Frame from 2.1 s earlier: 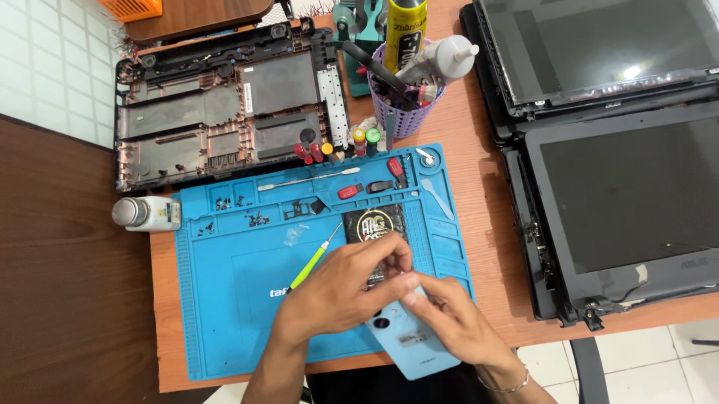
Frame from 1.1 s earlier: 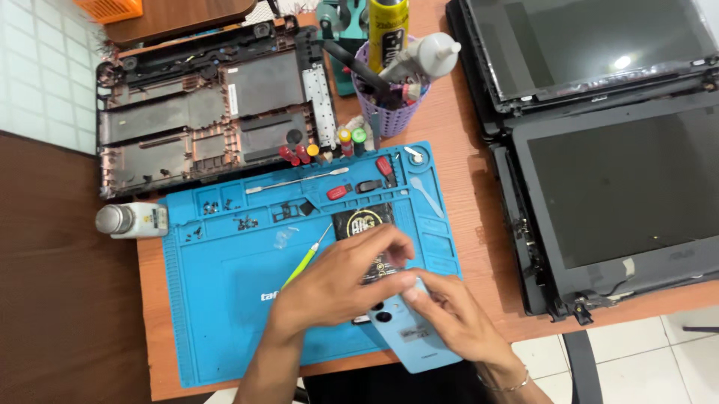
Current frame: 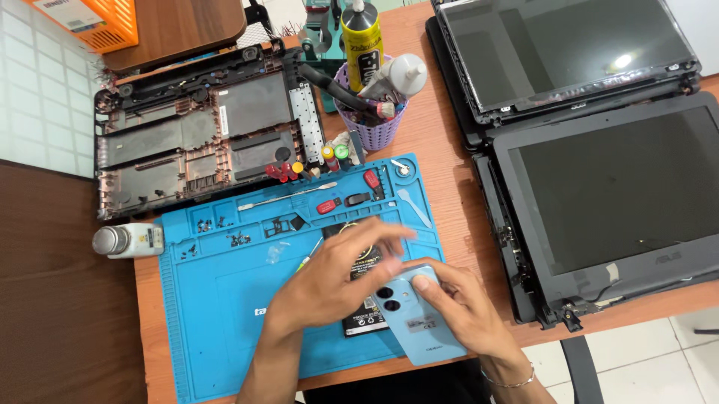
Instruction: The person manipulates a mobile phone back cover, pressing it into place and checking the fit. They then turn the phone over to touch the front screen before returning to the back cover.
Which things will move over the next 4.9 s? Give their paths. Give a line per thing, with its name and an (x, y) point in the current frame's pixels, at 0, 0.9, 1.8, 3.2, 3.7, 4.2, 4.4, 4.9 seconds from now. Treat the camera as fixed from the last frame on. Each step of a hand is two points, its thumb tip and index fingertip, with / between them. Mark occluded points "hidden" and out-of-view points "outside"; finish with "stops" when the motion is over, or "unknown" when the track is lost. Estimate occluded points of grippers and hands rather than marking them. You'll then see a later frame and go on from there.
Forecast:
left hand: (398, 267)/(409, 240) (413, 258)/(411, 239) (396, 291)/(406, 269) (413, 275)/(396, 272) (380, 280)/(400, 257) (391, 285)/(400, 265) (392, 279)/(397, 264) (389, 274)/(398, 247)
right hand: (418, 279)/(396, 276) (403, 295)/(391, 288) (416, 295)/(397, 286) (411, 283)/(396, 282) (420, 278)/(398, 272) (421, 283)/(398, 280) (419, 282)/(399, 279) (415, 283)/(395, 279)

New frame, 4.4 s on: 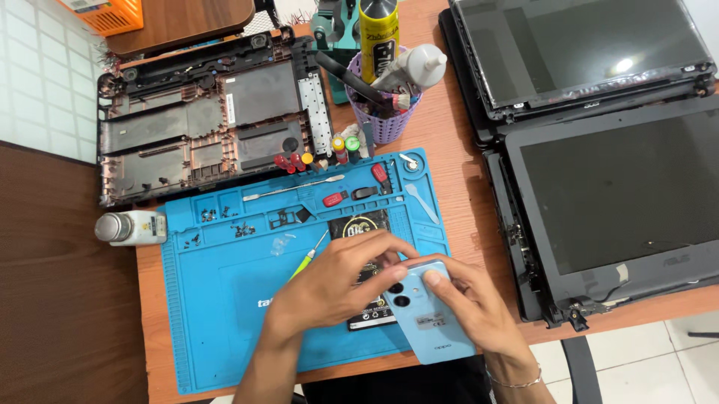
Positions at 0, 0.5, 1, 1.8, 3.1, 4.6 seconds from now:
light blue Oppo smartphone: (428, 313) (428, 318) (413, 327) (430, 308) (427, 308) (417, 318)
left hand: (407, 272)/(411, 257) (404, 266)/(413, 240) (435, 260)/(395, 266) (395, 268)/(412, 251) (402, 253)/(400, 258) (384, 273)/(376, 275)
right hand: (429, 276)/(409, 272) (426, 277)/(405, 273) (404, 294)/(404, 274) (439, 266)/(415, 259) (440, 265)/(416, 257) (416, 276)/(392, 271)

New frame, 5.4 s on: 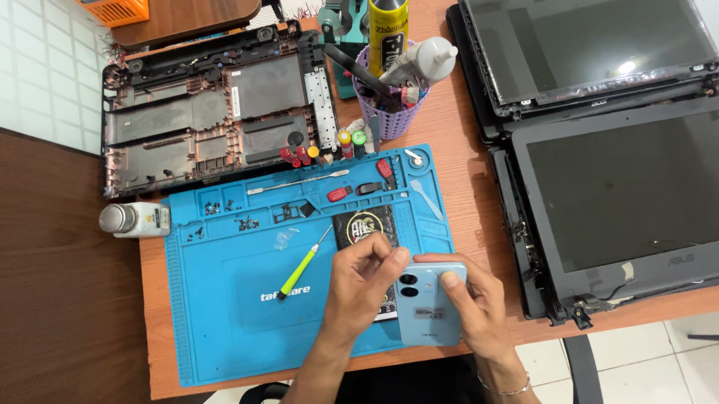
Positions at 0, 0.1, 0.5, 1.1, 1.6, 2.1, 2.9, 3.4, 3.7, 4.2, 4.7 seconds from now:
light blue Oppo smartphone: (430, 305) (427, 307) (436, 305) (428, 314) (432, 310) (430, 313) (445, 313) (445, 312) (450, 314) (446, 317) (454, 323)
left hand: (403, 255)/(386, 277) (399, 249)/(385, 278) (407, 281)/(415, 270) (426, 290)/(385, 296) (421, 293)/(391, 294) (414, 296)/(390, 293) (401, 336)/(411, 289) (395, 315)/(399, 296) (417, 309)/(417, 272) (428, 305)/(414, 295) (435, 322)/(422, 311)
right hand: (445, 274)/(421, 263) (441, 280)/(419, 267) (462, 280)/(440, 266) (440, 299)/(419, 286) (441, 298)/(423, 284) (441, 296)/(421, 284) (464, 285)/(437, 276) (466, 285)/(439, 277) (480, 281)/(447, 276) (473, 284)/(441, 278) (486, 310)/(453, 302)

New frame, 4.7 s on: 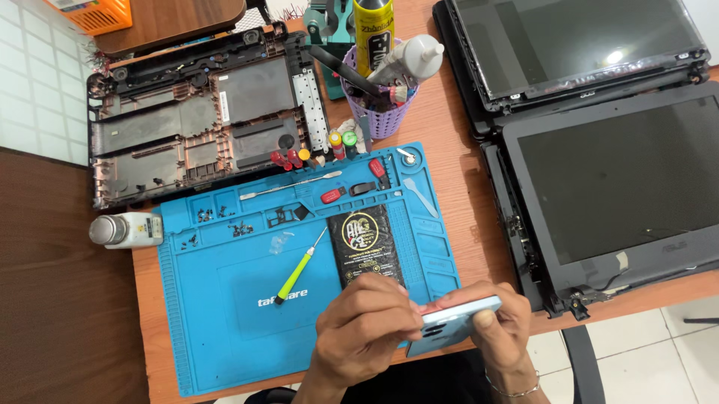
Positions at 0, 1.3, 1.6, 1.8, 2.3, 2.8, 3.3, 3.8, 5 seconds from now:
light blue Oppo smartphone: (449, 327) (439, 327) (419, 321) (418, 321) (411, 319) (417, 317) (412, 321) (410, 314) (419, 296)
left hand: (429, 327)/(416, 317) (413, 320)/(433, 308) (383, 313)/(404, 269) (369, 278)/(362, 257) (408, 283)/(384, 280) (399, 276)/(389, 274) (401, 271)/(385, 268) (422, 276)/(397, 260) (446, 294)/(401, 220)
right hand: (481, 311)/(448, 303) (463, 309)/(436, 301) (437, 300)/(413, 294) (431, 294)/(406, 288) (418, 287)/(393, 278) (425, 265)/(397, 277) (424, 297)/(397, 269) (455, 255)/(405, 257) (440, 251)/(414, 242)

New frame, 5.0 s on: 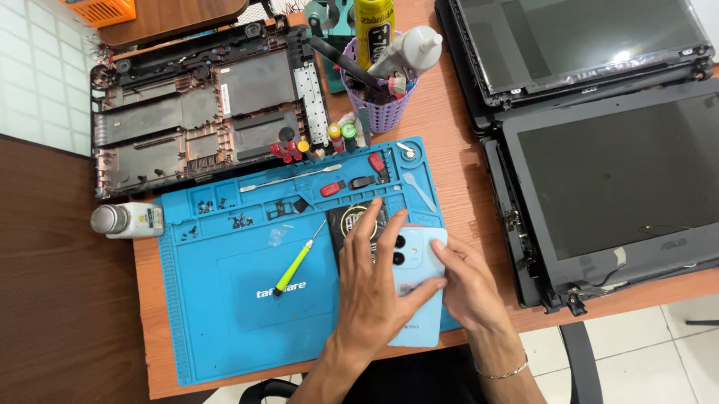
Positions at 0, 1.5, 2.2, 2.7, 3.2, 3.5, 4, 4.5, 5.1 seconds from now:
light blue Oppo smartphone: (417, 287) (409, 283) (401, 288) (403, 287) (407, 288) (401, 291) stops
left hand: (444, 286)/(399, 211) (421, 264)/(385, 222) (417, 241)/(388, 241) (415, 254)/(389, 230) (405, 248)/(391, 226) (400, 237)/(388, 235) (403, 243)/(390, 236) (401, 243)/(389, 235) (396, 238)/(385, 228)
right hand: (438, 243)/(413, 234) (439, 241)/(414, 231) (431, 249)/(406, 235) (430, 246)/(407, 237) (435, 246)/(412, 236) (424, 252)/(403, 241) (424, 256)/(403, 239) (424, 255)/(402, 240) (419, 259)/(398, 240)

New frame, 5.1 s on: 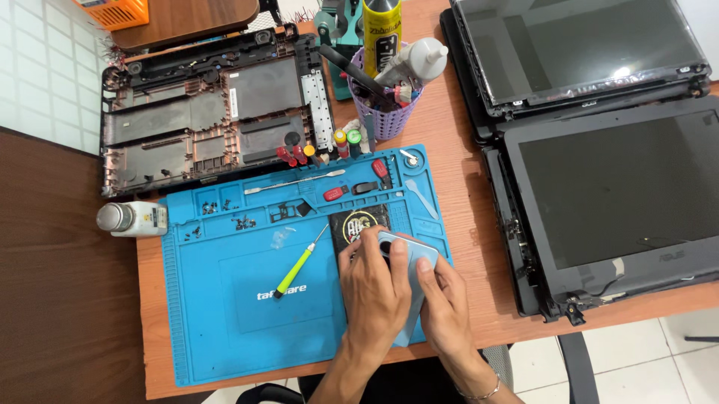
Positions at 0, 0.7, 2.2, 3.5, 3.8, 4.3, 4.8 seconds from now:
light blue Oppo smartphone: (402, 290) (401, 295) (396, 306) (394, 307) (394, 312) (400, 306) (410, 291)
left hand: (401, 240)/(391, 231) (360, 230)/(359, 204) (412, 276)/(392, 221) (400, 265)/(371, 213) (355, 225)/(352, 230) (373, 244)/(379, 248) (385, 275)/(386, 268)
right hand: (424, 263)/(402, 244) (430, 255)/(405, 247) (428, 260)/(404, 257) (425, 256)/(401, 256) (421, 262)/(396, 263) (422, 254)/(395, 257) (438, 245)/(412, 242)

